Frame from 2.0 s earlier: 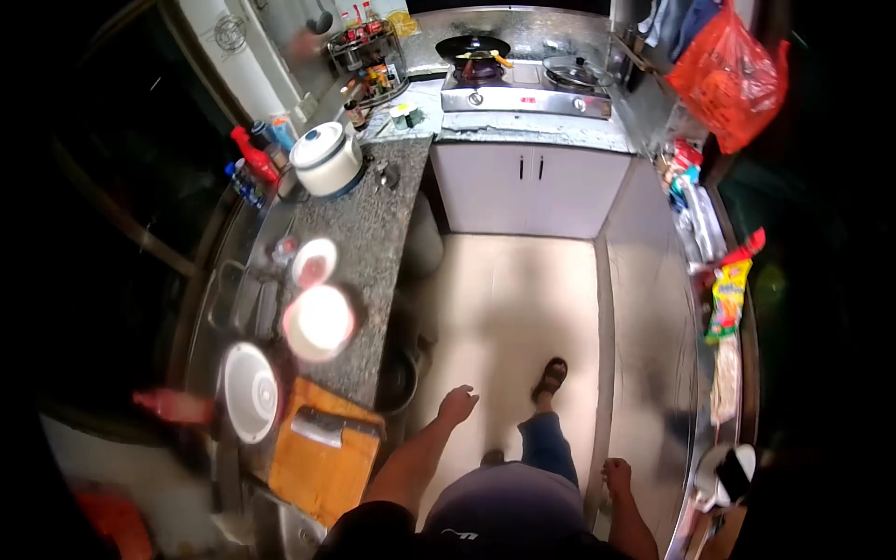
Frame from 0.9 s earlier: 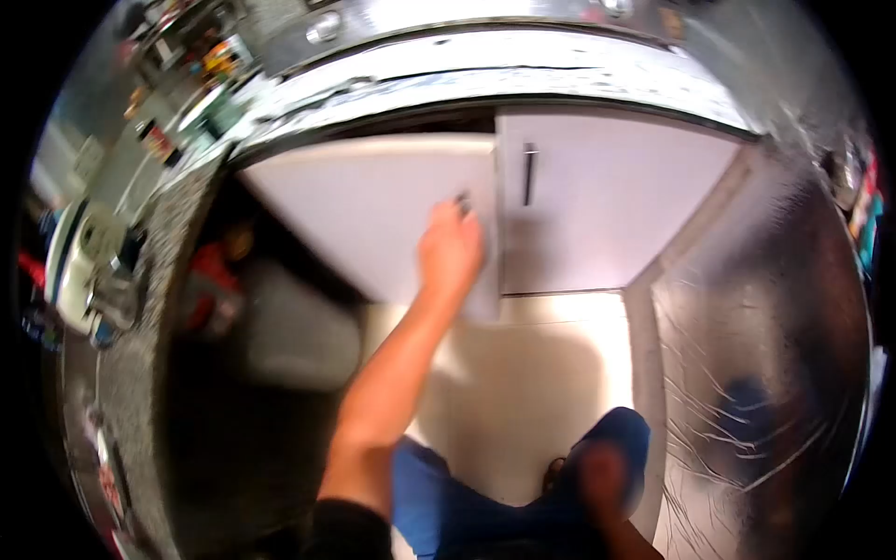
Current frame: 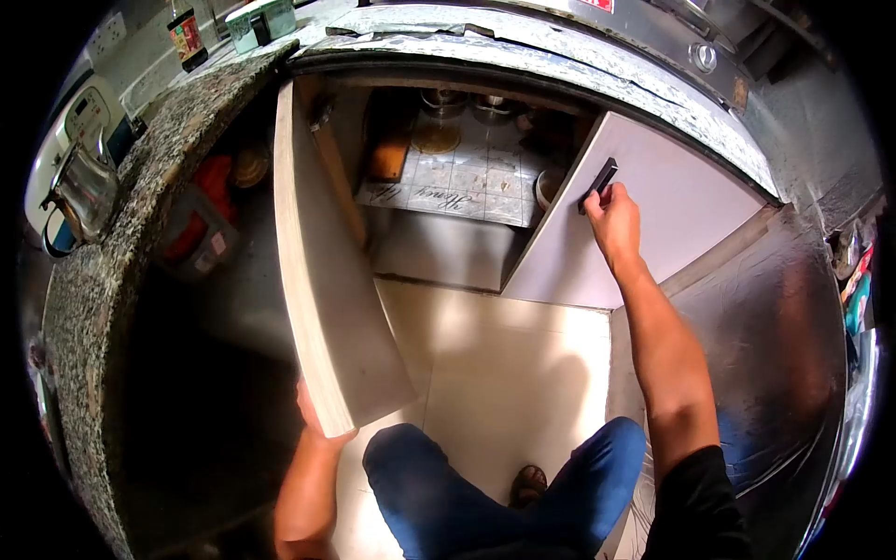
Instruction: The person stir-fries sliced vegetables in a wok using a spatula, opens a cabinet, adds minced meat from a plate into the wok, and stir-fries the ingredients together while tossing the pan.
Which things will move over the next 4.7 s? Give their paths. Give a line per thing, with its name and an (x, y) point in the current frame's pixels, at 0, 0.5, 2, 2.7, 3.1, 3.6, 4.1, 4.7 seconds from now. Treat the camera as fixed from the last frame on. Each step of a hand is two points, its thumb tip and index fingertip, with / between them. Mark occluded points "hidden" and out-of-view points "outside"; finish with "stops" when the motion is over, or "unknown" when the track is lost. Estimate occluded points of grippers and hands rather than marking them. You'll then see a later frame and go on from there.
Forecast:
white cabinet door with black handle: (333, 280) (340, 286) (460, 174) (460, 174) (460, 174) hidden hidden hidden
white cabinet door with black handle: (637, 217) (673, 318) (674, 329) (616, 286) stops
left hand: (356, 387)/(343, 356) (382, 379)/(374, 345) (474, 367)/(450, 340) (371, 546)/(358, 523) unknown
right hand: (592, 193)/(606, 200) (669, 376)/(675, 361) (696, 421)/(696, 407) unknown

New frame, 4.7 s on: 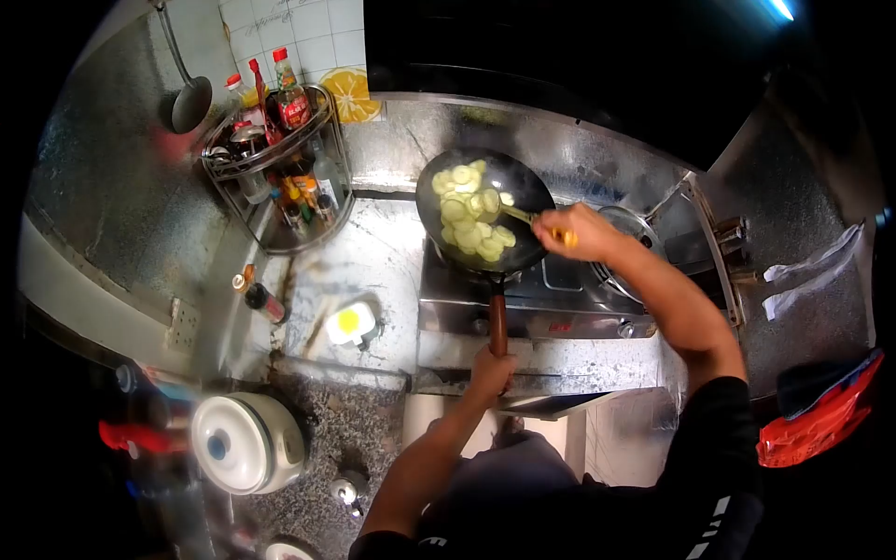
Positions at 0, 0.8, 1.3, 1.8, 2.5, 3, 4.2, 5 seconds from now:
metal spatula with yellow handle: (529, 220) (575, 219) (587, 227) (587, 211) (573, 241) (561, 233) (542, 243) (577, 184)
sliced green vegetables: (472, 213) (496, 217) (483, 234) (485, 211) (494, 231) (487, 229) (483, 228) (477, 221)
left hand: (515, 358)/(508, 358) (518, 358)/(511, 359) (518, 358)/(511, 360) (519, 354)/(511, 355) (530, 344)/(522, 353) (532, 346)/(521, 351) (532, 344)/(523, 351) (530, 352)/(522, 351)
right hand: (543, 231)/(544, 229) (586, 203)/(583, 206) (608, 204)/(605, 212) (605, 181)/(600, 190) (608, 226)/(599, 230) (586, 219)/(579, 223) (582, 231)/(572, 235) (588, 152)/(591, 161)

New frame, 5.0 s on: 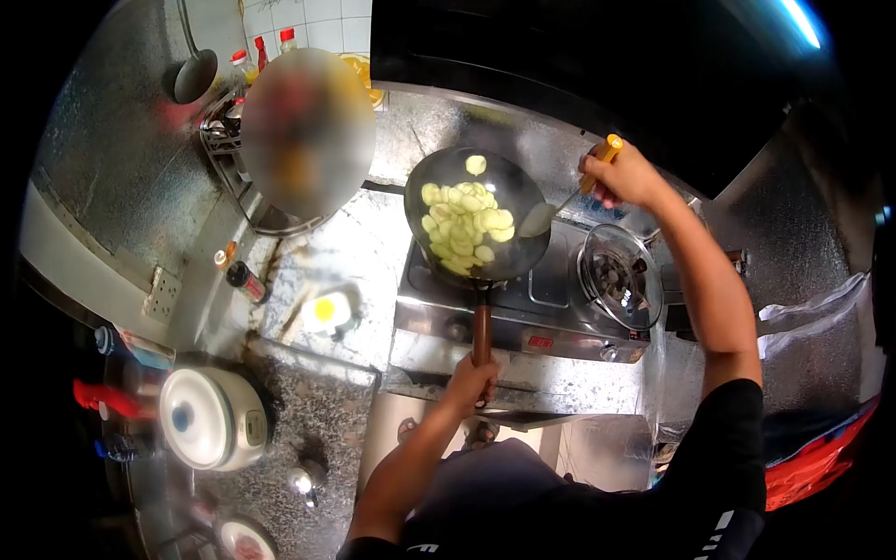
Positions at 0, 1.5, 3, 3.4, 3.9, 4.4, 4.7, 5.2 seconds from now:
metal spatula with yellow handle: (571, 196) (521, 209) (555, 208) (489, 234) (534, 300) (525, 296) stops
small white plate: (246, 542) (246, 542) (246, 542) (246, 542) (246, 542) (246, 542) (246, 545) (256, 559)
sliced green vegetables: (463, 223) (463, 210) (473, 226) (442, 225) (475, 231) stops
left hand: (500, 365)/(493, 363) (502, 361)/(494, 359) (499, 350)/(498, 357) (447, 384)/(453, 382) (414, 475)/(416, 470) outside (270, 554)/(265, 554) outside
right hand: (585, 162)/(587, 172) (538, 200)/(535, 205) (567, 172)/(568, 183) (528, 270)/(515, 261) (554, 320)/(528, 309) (580, 328)/(573, 309) (585, 366)/(580, 350) (555, 329)/(570, 303)

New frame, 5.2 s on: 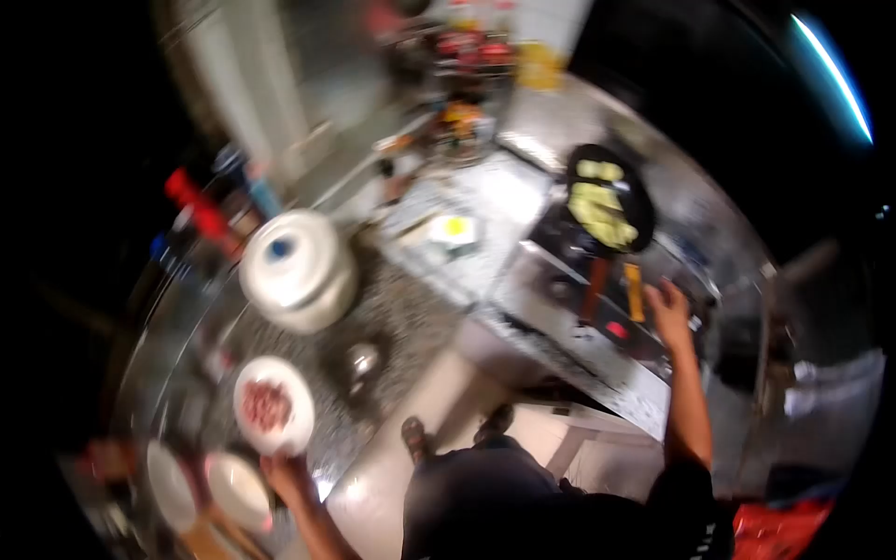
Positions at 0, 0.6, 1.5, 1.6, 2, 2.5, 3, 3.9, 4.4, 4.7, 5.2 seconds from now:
metal spatula with yellow handle: (630, 269) (663, 239) (684, 233) (687, 236) (693, 251) (666, 256) (670, 255) (661, 238) (690, 248) (688, 218) (678, 210)
small white plate: (273, 406) (538, 207) (602, 155) (593, 150) (527, 194) (262, 395) (270, 404) (282, 389) stops
pink minced meat: (265, 405) (516, 200) (608, 215) (608, 215) (608, 215) (608, 215) (608, 215) (608, 215) (608, 215) (596, 179) (595, 186)
sliced green vegetables: (601, 210) (601, 210) (601, 210) (601, 210) (601, 210) (601, 210) (601, 210) (601, 210) (601, 210) (606, 188) (605, 192)
left hand: (282, 447)/(274, 435) (523, 227)/(510, 215) (600, 142)/(586, 136) (589, 139)/(578, 134) (518, 210)/(503, 198) (276, 449)/(272, 447) (279, 433)/(273, 431) (332, 397)/(329, 394) (609, 305)/(604, 303) (604, 307)/(599, 307) (599, 302)/(594, 306)
right hand: (651, 291)/(664, 282) (681, 275)/(682, 255) (702, 278)/(703, 257) (706, 282)/(707, 261) (715, 284)/(711, 267) (686, 279)/(683, 264) (684, 278)/(683, 264) (677, 269)/(677, 256) (726, 279)/(712, 261) (717, 232)/(709, 227) (699, 181)/(695, 190)

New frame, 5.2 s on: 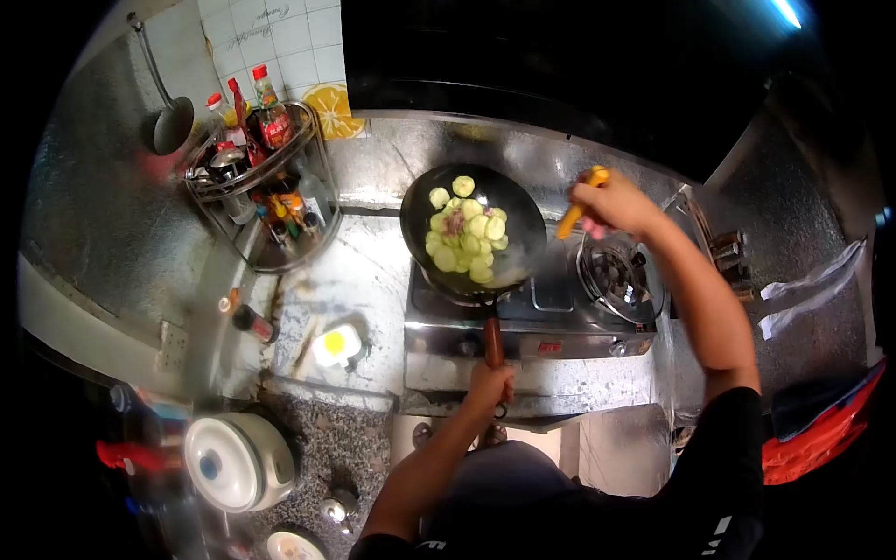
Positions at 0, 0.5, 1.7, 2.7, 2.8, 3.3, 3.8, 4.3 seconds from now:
metal spatula with yellow handle: (560, 234) (564, 231) (517, 229) (551, 261) (543, 274) (533, 252) (552, 257) (526, 247)
pink minced meat: (454, 223) (454, 226) (455, 234) (482, 225) (473, 226) (463, 242) (468, 240) (468, 248)
sliced green vegetables: (465, 235) (477, 239) (452, 232) (477, 247) (475, 244) (470, 247) stops
right hand: (574, 191)/(573, 201) (582, 209)/(577, 209) (531, 236)/(528, 234) (584, 259)/(574, 262) (572, 269)/(564, 273) (552, 256)/(545, 256) (585, 245)/(574, 251) (559, 241)/(551, 244)

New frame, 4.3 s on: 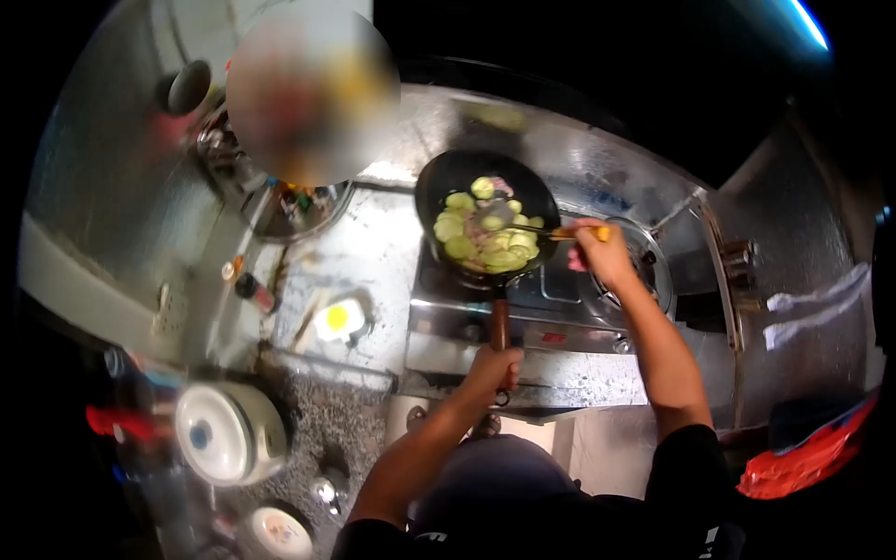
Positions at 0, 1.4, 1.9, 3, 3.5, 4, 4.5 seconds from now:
black wok with wooden handle: (487, 216) (496, 219) (518, 226) (486, 219) (493, 221) (548, 274) (544, 244)
metal spatula with yellow handle: (543, 231) (586, 251) (665, 250) (602, 295) (609, 306) (731, 429) (722, 415)
pink minced meat: (480, 231) (493, 221) (493, 234) (493, 234) (493, 234) (481, 258) (477, 218)
left hand: (519, 350)/(514, 354) (522, 347)/(519, 343) (531, 341)/(516, 354) (526, 345)/(517, 353) (522, 342)/(517, 350) (541, 370)/(525, 393) (526, 358)/(512, 387)
right hand: (576, 227)/(568, 230) (626, 235)/(615, 239) (700, 303)/(694, 292) (602, 356)/(617, 317) (603, 376)/(613, 356) (690, 475)/(700, 461) (689, 459)/(699, 442)

